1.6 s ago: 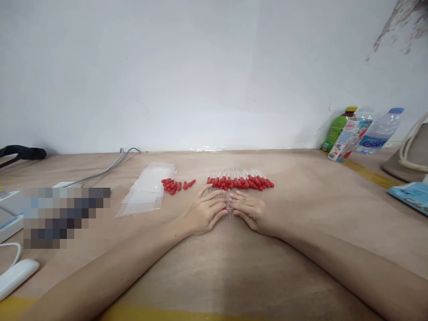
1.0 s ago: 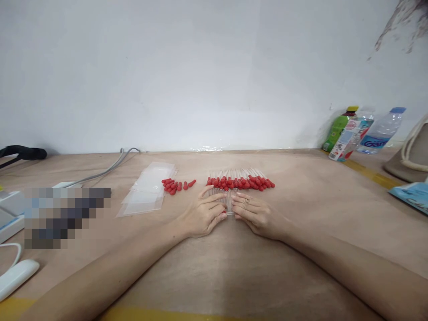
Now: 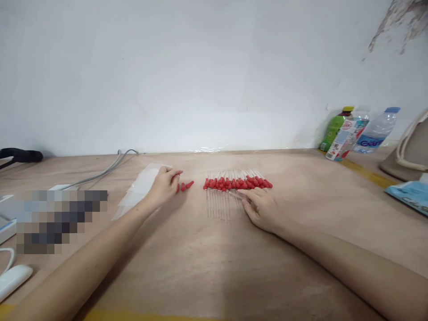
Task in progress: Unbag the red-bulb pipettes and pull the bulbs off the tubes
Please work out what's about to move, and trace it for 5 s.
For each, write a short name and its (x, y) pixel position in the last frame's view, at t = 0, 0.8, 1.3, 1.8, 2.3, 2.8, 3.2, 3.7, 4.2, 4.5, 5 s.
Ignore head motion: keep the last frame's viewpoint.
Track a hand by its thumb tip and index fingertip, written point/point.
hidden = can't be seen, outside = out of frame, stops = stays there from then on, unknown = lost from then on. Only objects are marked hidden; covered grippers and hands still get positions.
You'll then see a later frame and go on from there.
red rubber bulb: (179, 173) (165, 180) hidden hidden hidden hidden hidden hidden hidden hidden hidden
clear glass pipette tube: (237, 196) (230, 207) hidden hidden hidden hidden hidden hidden hidden hidden hidden
red rubber bulb: (189, 185) (189, 185) (190, 184) (164, 181) hidden hidden hidden hidden hidden hidden hidden
red rubber bulb: hidden hidden hidden (206, 184) (206, 184) (205, 184) (206, 188) (216, 205) hidden hidden hidden
clear glass pipette tube: hidden hidden hidden hidden hidden (207, 175) (215, 179) (229, 206) (228, 207) (228, 209) (228, 212)
left hand: (179, 175)/(184, 173) (176, 178)/(172, 179) (194, 184)/(188, 185) (171, 174)/(164, 177) (182, 172)/(177, 174) (206, 180)/(202, 185) (201, 192)/(200, 192) (209, 206)/(210, 204) (225, 209)/(227, 206) (225, 211)/(228, 207) (224, 213)/(225, 213)
right hand: (245, 200)/(238, 194) (227, 216)/(228, 206) (229, 213)/(230, 204) (230, 213)/(230, 204) (230, 212)/(231, 203) (231, 212)/(231, 203) (235, 203)/(235, 184) (233, 208)/(227, 202) (232, 211)/(226, 203) (232, 212)/(223, 205) (235, 216)/(224, 211)

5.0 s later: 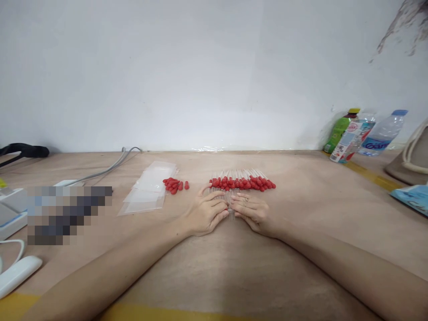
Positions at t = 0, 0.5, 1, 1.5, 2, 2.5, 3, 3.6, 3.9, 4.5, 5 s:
red rubber bulb: hidden (224, 213) (168, 165) (164, 179) hidden hidden hidden hidden hidden hidden hidden
clear glass pipette tube: (231, 210) (232, 213) (248, 192) (246, 201) hidden hidden hidden hidden hidden hidden hidden
red rubber bulb: hidden hidden hidden hidden hidden (217, 182) (219, 198) (224, 207) (225, 208) (228, 211) (202, 191)
clear glass pipette tube: hidden hidden hidden hidden hidden hidden (235, 200) (235, 208) (233, 208) (233, 211) (243, 205)
left hand: (227, 212)/(228, 212) (222, 211)/(223, 213) (169, 167)/(170, 164) (165, 169)/(164, 173) (207, 181)/(203, 180) (216, 179)/(212, 182) (211, 199)/(213, 197) (230, 214)/(230, 205) (230, 209)/(231, 208) (228, 212)/(231, 213) (211, 202)/(216, 203)
right hand: (238, 215)/(228, 210) (246, 214)/(233, 209) (256, 198)/(248, 190) (252, 200)/(247, 199) (244, 206)/(242, 199) (242, 210)/(240, 199) (243, 207)/(240, 185) (242, 212)/(232, 203) (238, 214)/(228, 200) (239, 215)/(228, 208) (254, 208)/(242, 201)

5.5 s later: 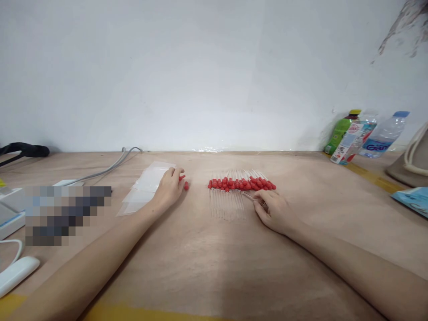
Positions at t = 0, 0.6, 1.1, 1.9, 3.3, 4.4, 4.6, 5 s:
clear glass pipette tube: (248, 197) (243, 205) hidden hidden hidden hidden hidden hidden
red rubber bulb: hidden hidden (213, 183) (216, 199) (225, 213) (186, 188) (180, 184) (180, 188)
clear glass pipette tube: hidden hidden hidden (234, 194) (231, 214) (251, 198) (249, 199) (246, 206)
left hand: (181, 179)/(185, 174) (186, 183)/(186, 184) (218, 184)/(213, 184) (209, 203)/(210, 201) (226, 216)/(228, 216) (180, 181)/(181, 183) (182, 185)/(183, 186) (184, 188)/(185, 185)
right hand: (257, 202)/(253, 200) (244, 213)/(244, 204) (243, 215)/(241, 202) (246, 209)/(246, 182) (238, 218)/(228, 216) (259, 202)/(256, 201) (257, 203)/(253, 202) (248, 211)/(247, 204)

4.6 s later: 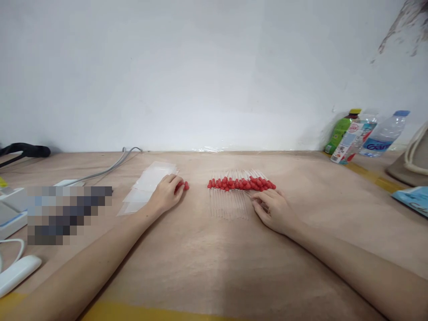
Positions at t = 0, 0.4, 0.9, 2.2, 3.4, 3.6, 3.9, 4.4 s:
red rubber bulb: (210, 184) (210, 184) (210, 183) (221, 208) hidden hidden hidden (177, 178)
clear glass pipette tube: hidden hidden hidden (235, 210) (231, 217) (232, 218) (250, 200) (256, 196)
left hand: (183, 185)/(183, 186) (184, 188)/(185, 185) (211, 182)/(206, 186) (222, 211)/(222, 206) (226, 218)/(228, 218) (227, 221)/(227, 221) (204, 196)/(204, 199) (178, 177)/(183, 175)
right hand: (256, 202)/(253, 201) (248, 211)/(246, 203) (249, 208)/(244, 197) (240, 213)/(233, 208) (241, 220)/(230, 215) (245, 222)/(233, 216) (258, 206)/(248, 199) (265, 201)/(263, 200)

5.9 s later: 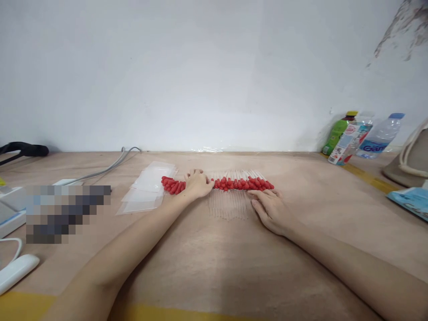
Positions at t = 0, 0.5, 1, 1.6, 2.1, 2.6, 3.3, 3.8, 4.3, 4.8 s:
red rubber bulb: (211, 182) (211, 197) (220, 209) hidden hidden (201, 196) (164, 176) (164, 180) hidden hidden
clear glass pipette tube: hidden (230, 189) (233, 210) (230, 214) (230, 220) (250, 202) (255, 196) (253, 201) hidden hidden
left hand: (213, 180)/(209, 187) (207, 200)/(206, 198) (214, 211)/(215, 209) (226, 217)/(228, 214) (226, 220)/(226, 220) (201, 195)/(203, 196) (167, 175)/(164, 175) (169, 166)/(167, 168) (227, 181)/(219, 181) (215, 176)/(212, 182)
right hand: (256, 201)/(248, 195) (251, 203)/(250, 181) (237, 213)/(230, 205) (233, 218)/(225, 212) (237, 222)/(229, 217) (260, 208)/(252, 200) (263, 201)/(261, 199) (261, 198)/(261, 201) (252, 204)/(251, 202) (256, 201)/(249, 194)

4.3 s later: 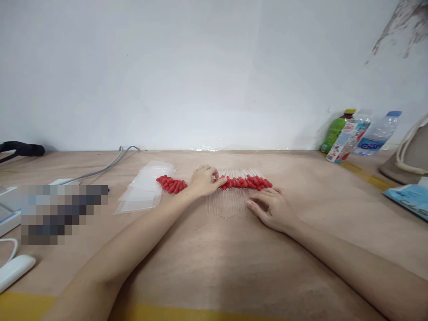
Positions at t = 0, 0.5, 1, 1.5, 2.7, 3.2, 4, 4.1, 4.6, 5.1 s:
red rubber bulb: (217, 181) (216, 175) (212, 208) (217, 219) (203, 211) (165, 161) (163, 174) (179, 177) (193, 164) (193, 164)
clear glass pipette tube: hidden (223, 167) (235, 207) (231, 217) (250, 203) (256, 195) (249, 204) hidden hidden hidden
left hand: (226, 179)/(217, 180) (213, 174)/(210, 180) (212, 209)/(209, 207) (226, 223)/(227, 212) (209, 210)/(211, 208) (166, 165)/(164, 159) (168, 166)/(164, 169) (176, 167)/(172, 169) (221, 183)/(213, 181) (210, 181)/(206, 183)
right hand: (250, 202)/(250, 200) (254, 199)/(248, 192) (250, 206)/(244, 188) (239, 219)/(232, 214) (259, 209)/(249, 200) (264, 201)/(258, 199) (252, 204)/(248, 195) (252, 204)/(248, 194) (252, 203)/(248, 191) (253, 200)/(250, 185)

